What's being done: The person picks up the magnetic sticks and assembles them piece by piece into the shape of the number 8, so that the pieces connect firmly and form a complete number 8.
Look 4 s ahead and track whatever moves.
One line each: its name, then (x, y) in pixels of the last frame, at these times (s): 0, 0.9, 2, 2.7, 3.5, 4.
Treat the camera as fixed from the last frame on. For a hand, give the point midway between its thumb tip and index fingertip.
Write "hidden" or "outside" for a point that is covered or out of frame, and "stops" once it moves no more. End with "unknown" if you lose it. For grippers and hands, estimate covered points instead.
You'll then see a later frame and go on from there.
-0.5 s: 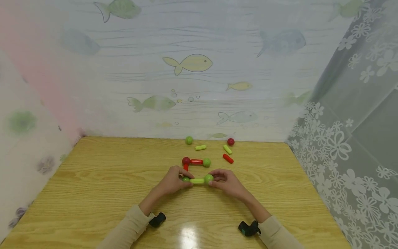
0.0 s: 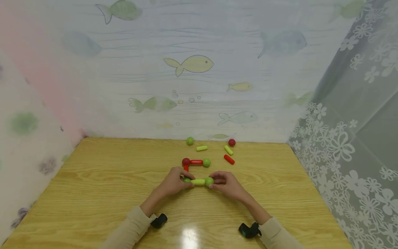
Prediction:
green magnetic ball: (209, 182) (209, 182) (210, 192) stops
red and green magnetic stick-and-ball assembly: (198, 182) (198, 182) (195, 186) (197, 190) (203, 199) (203, 198)
peach magnetic stick: hidden hidden (219, 184) (221, 186) (226, 193) (225, 190)
left hand: (194, 183) (194, 184) (190, 188) (192, 190) (198, 201) (197, 200)
right hand: (208, 182) (209, 181) (218, 179) (220, 182) (223, 191) (223, 187)

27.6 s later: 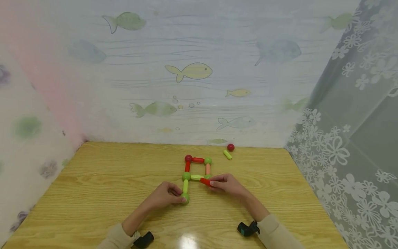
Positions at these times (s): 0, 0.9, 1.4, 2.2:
red and green magnetic stick-and-ball assembly: (197, 177) (198, 174) (195, 186) (196, 185)
green magnetic ball: (185, 198) (185, 194) (183, 208) (185, 207)
red magnetic stick: (207, 182) (200, 193) (197, 208) (196, 208)
left hand: (182, 197) (182, 193) (180, 208) (182, 207)
right hand: (208, 182) (201, 193) (198, 205) (199, 204)

